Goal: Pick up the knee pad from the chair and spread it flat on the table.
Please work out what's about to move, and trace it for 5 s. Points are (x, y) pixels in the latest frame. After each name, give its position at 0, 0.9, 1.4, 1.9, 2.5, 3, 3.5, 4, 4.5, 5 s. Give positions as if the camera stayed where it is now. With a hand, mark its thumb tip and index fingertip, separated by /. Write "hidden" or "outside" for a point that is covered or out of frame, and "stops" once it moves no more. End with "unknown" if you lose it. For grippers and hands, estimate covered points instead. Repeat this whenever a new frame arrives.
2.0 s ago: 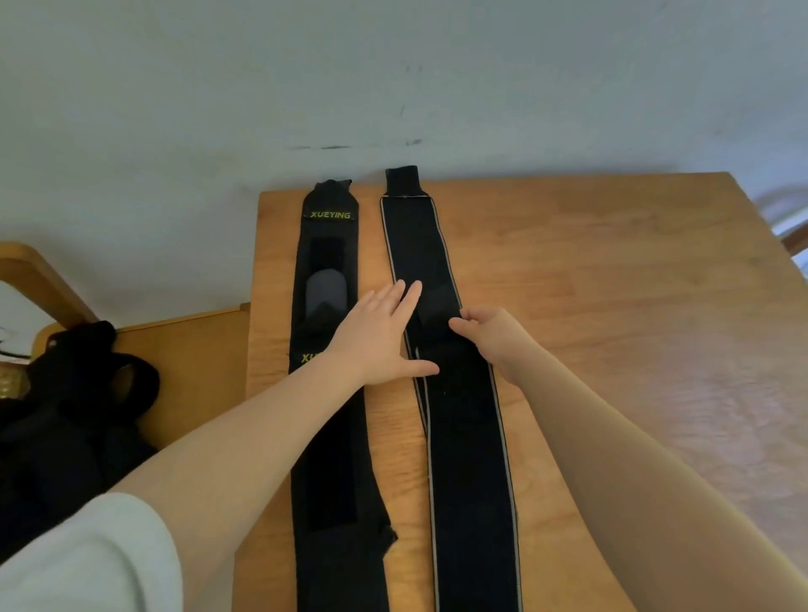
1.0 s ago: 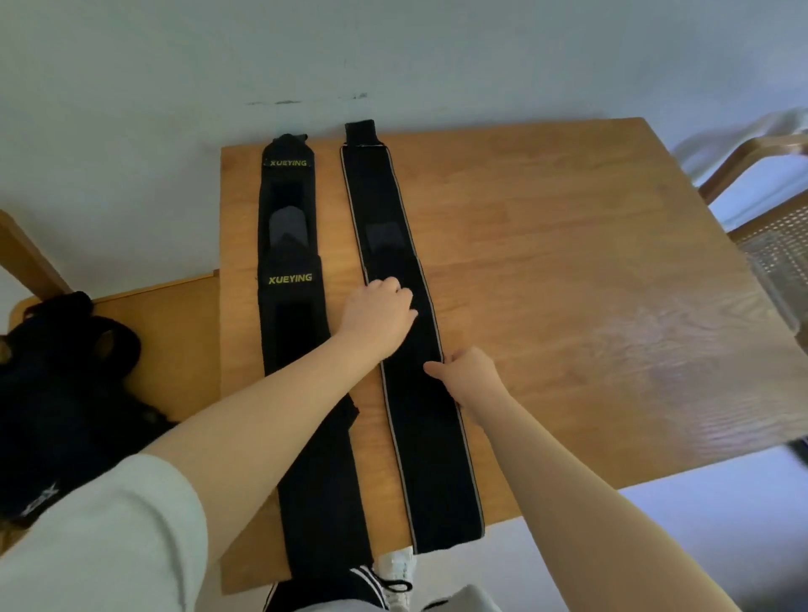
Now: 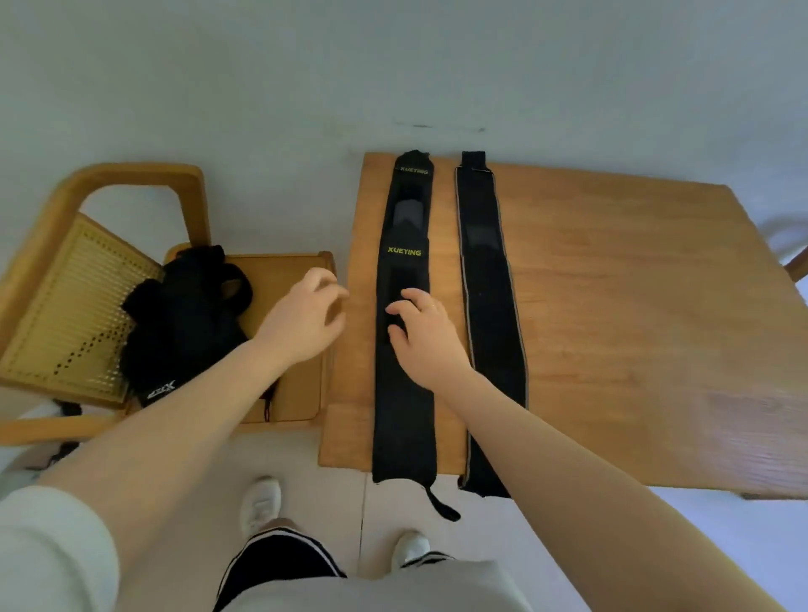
black MCYO wrap: (196, 331) (220, 348) (221, 314) (217, 232) (371, 309) (551, 353) (598, 381) (725, 315) (593, 292) (563, 289)
left hand: (347, 312)/(348, 291) (138, 306)/(149, 289) (166, 343)/(178, 317) (131, 178)/(174, 179) (280, 300)/(299, 313) (525, 320)/(555, 327) (723, 328)/(768, 293) (748, 267)/(781, 199) (614, 239)/(603, 201) (576, 286)/(563, 233)
right hand: (391, 322)/(387, 303) (194, 298)/(212, 292) (197, 269)/(192, 262) (130, 165)/(143, 176) (352, 247)/(341, 259) (618, 360)/(602, 332) (753, 318)/(693, 346) outside (632, 184)/(619, 157) (558, 260)/(565, 223)

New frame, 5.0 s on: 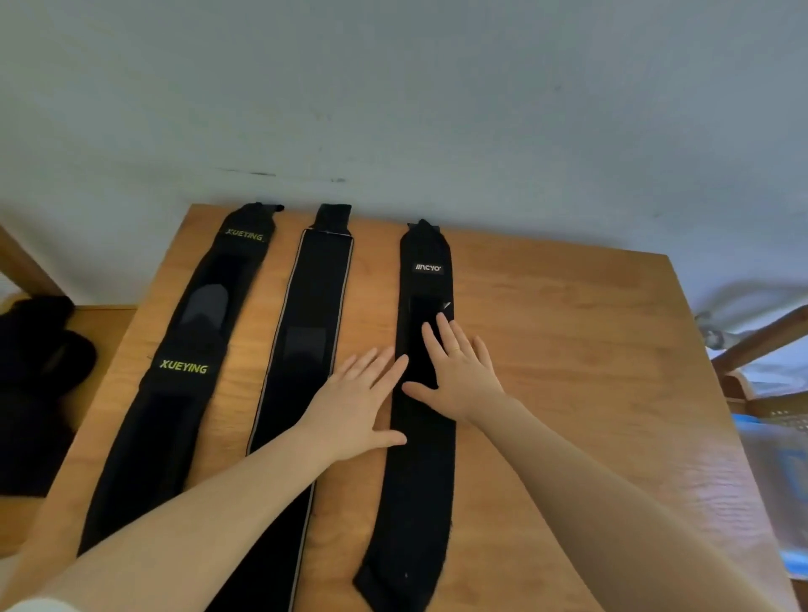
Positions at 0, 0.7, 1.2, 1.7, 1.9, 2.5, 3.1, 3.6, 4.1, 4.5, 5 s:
black MCYO wrap: (423, 404) (385, 427) (382, 429) (386, 414) stops
black MCYO wrap: (43, 368) (43, 368) (43, 368) (43, 368) (43, 368) (43, 368) (51, 368) (54, 348) outside outside outside
left hand: (412, 425)/(407, 344) (383, 461)/(379, 365) (346, 562)/(356, 447) outside/(1, 454) outside outside outside outside outside outside outside
right hand: (403, 378)/(427, 318) (374, 415)/(385, 351) (330, 548)/(354, 458) (39, 524)/(46, 485) outside outside outside/(23, 384) (11, 353)/(1, 348) outside outside outside

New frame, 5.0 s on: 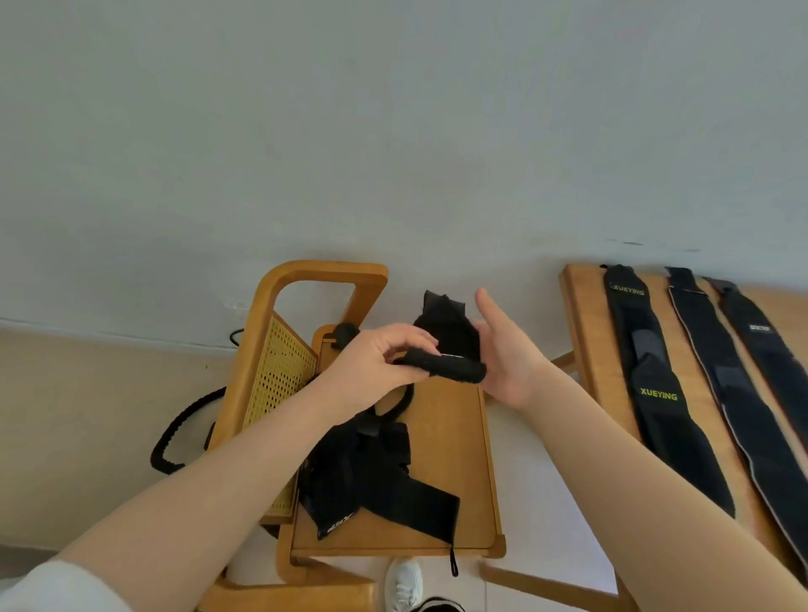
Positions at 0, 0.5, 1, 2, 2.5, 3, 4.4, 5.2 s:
black MCYO wrap: (448, 351) (456, 427) outside outside outside outside outside outside
left hand: (427, 369)/(445, 351) (434, 399)/(446, 362) (683, 566)/(725, 550) outside outside (804, 448)/(777, 389) outside outside
right hand: (470, 297)/(433, 325) (480, 364)/(472, 340) (714, 540)/(704, 499) outside outside outside outside outside

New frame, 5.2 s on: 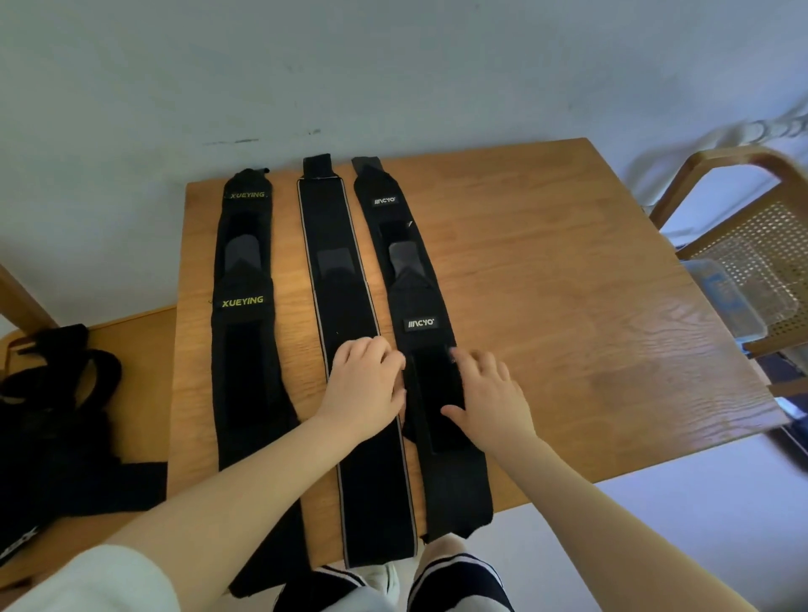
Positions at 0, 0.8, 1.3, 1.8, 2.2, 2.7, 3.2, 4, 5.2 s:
black MCYO wrap: (438, 385) (435, 395) (493, 334) stops
black XTEP wrap: (57, 486) (57, 486) (57, 486) (57, 486) (57, 486) (22, 506) outside outside outside
left hand: (413, 380)/(413, 351) (426, 415)/(415, 344) (162, 414)/(167, 414) outside outside (1, 476)/outside outside outside outside
right hand: (443, 399)/(454, 348) (391, 311)/(395, 272) (219, 382)/(221, 357) outside (3, 446)/(12, 447) (17, 516)/(52, 460) outside outside outside

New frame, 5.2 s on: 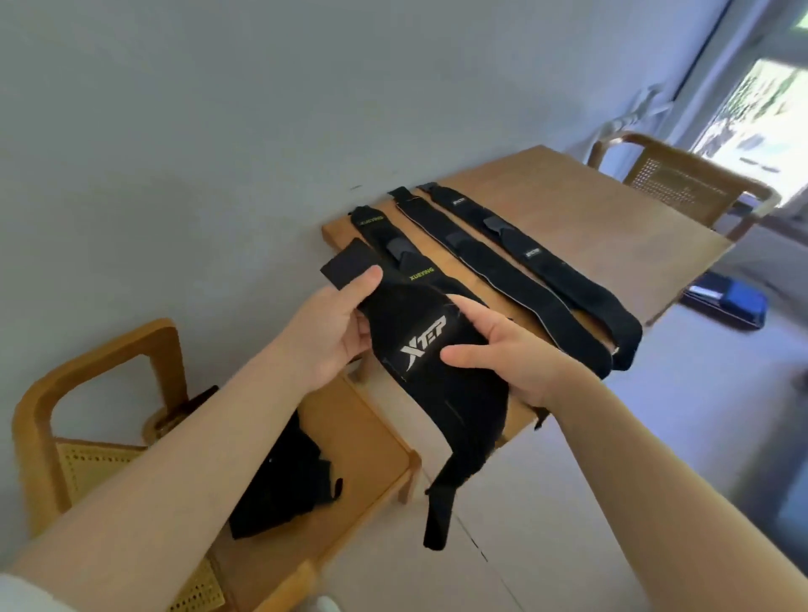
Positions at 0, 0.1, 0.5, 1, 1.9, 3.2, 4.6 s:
black XTEP wrap: (439, 372) (522, 373) (752, 350) (736, 210) (535, 229) (542, 222) (542, 222)
left hand: (381, 267)/(402, 281) (472, 277)/(482, 268) (718, 259)/(718, 250) (677, 161)/(676, 148) (510, 231)/(474, 200) (438, 306)/(411, 287) (209, 491)/(206, 480)
right hand: (434, 354)/(427, 311) (507, 371)/(494, 336) (738, 296)/(696, 294) (714, 167)/(700, 161) (493, 185)/(489, 171) (444, 281)/(427, 276) (256, 501)/(272, 501)

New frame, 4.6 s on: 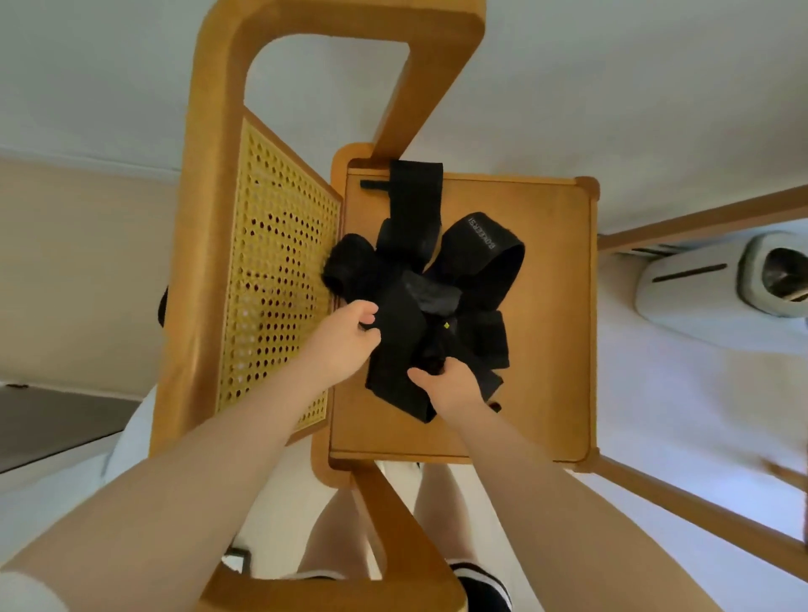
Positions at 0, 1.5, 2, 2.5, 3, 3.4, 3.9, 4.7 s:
black BOKEERSI wrap: (407, 347) (504, 308) (439, 310) (552, 305) (727, 316) hidden hidden hidden
left hand: (377, 327)/(377, 300) (465, 310)/(447, 231) (392, 204)/(395, 196) (523, 256)/(551, 185) (543, 250)/(481, 288) unknown
right hand: (409, 365)/(422, 372) (576, 246)/(558, 246) (475, 400)/(459, 378) (673, 178)/(600, 185) unknown

